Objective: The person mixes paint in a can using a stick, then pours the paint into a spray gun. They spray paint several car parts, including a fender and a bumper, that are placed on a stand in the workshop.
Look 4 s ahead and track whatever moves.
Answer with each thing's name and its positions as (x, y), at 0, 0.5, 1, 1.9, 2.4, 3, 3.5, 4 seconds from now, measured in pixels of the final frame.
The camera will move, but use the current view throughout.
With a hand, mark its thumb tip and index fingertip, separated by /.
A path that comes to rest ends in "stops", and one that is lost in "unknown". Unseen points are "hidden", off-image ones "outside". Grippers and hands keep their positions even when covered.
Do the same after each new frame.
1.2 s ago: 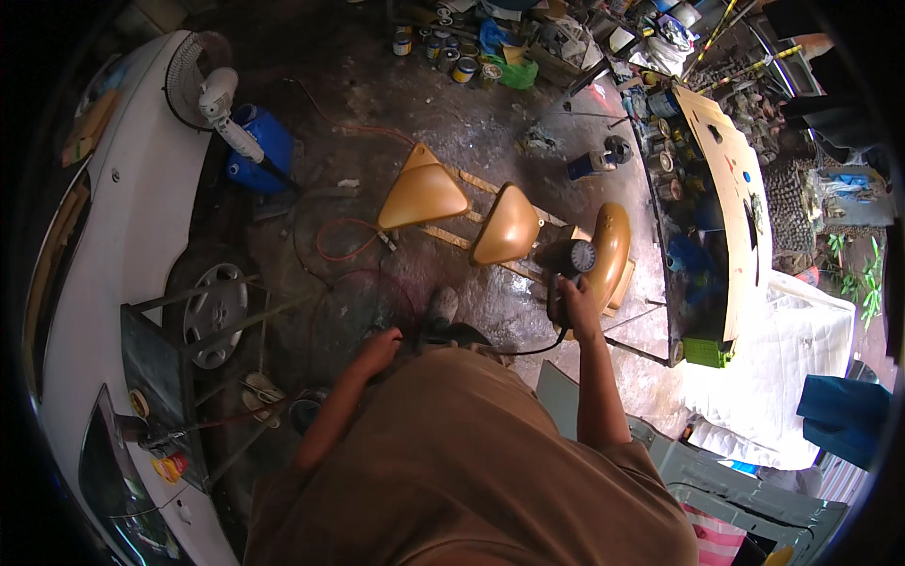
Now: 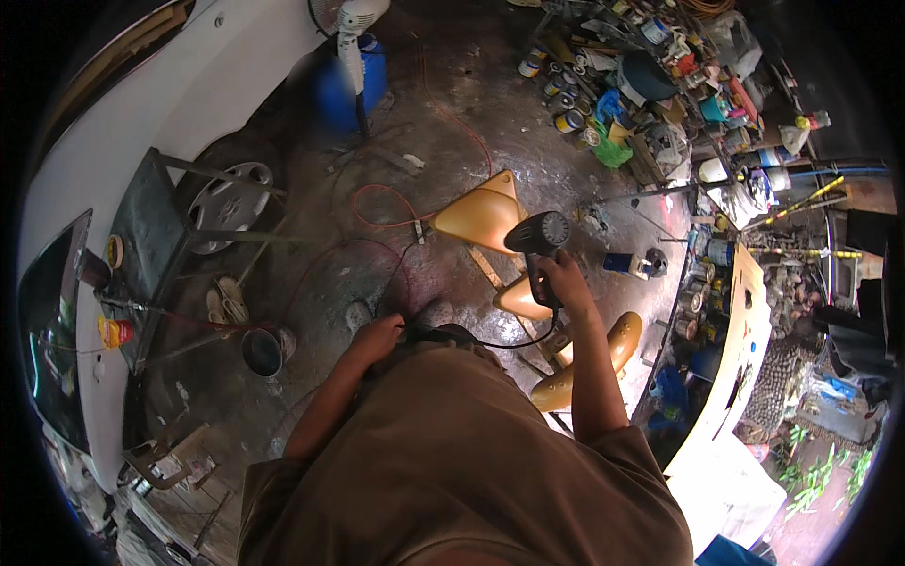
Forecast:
black corded heat gun: (537, 238) (483, 203) (561, 180) (544, 153) (429, 194) (513, 294) (370, 237) (135, 217)
left hand: (399, 329)/(401, 327) (386, 334)/(387, 332) (397, 329)/(397, 325) (408, 333)/(407, 330) (395, 358)/(396, 355) (348, 382)/(349, 378) (305, 422)/(305, 413) (332, 435)/(330, 428)
right hand: (539, 259)/(539, 258) (485, 227)/(488, 229) (561, 191)/(563, 197) (538, 162)/(539, 172) (432, 216)/(443, 217) (499, 300)/(499, 301) (363, 270)/(373, 264) (158, 240)/(150, 206)

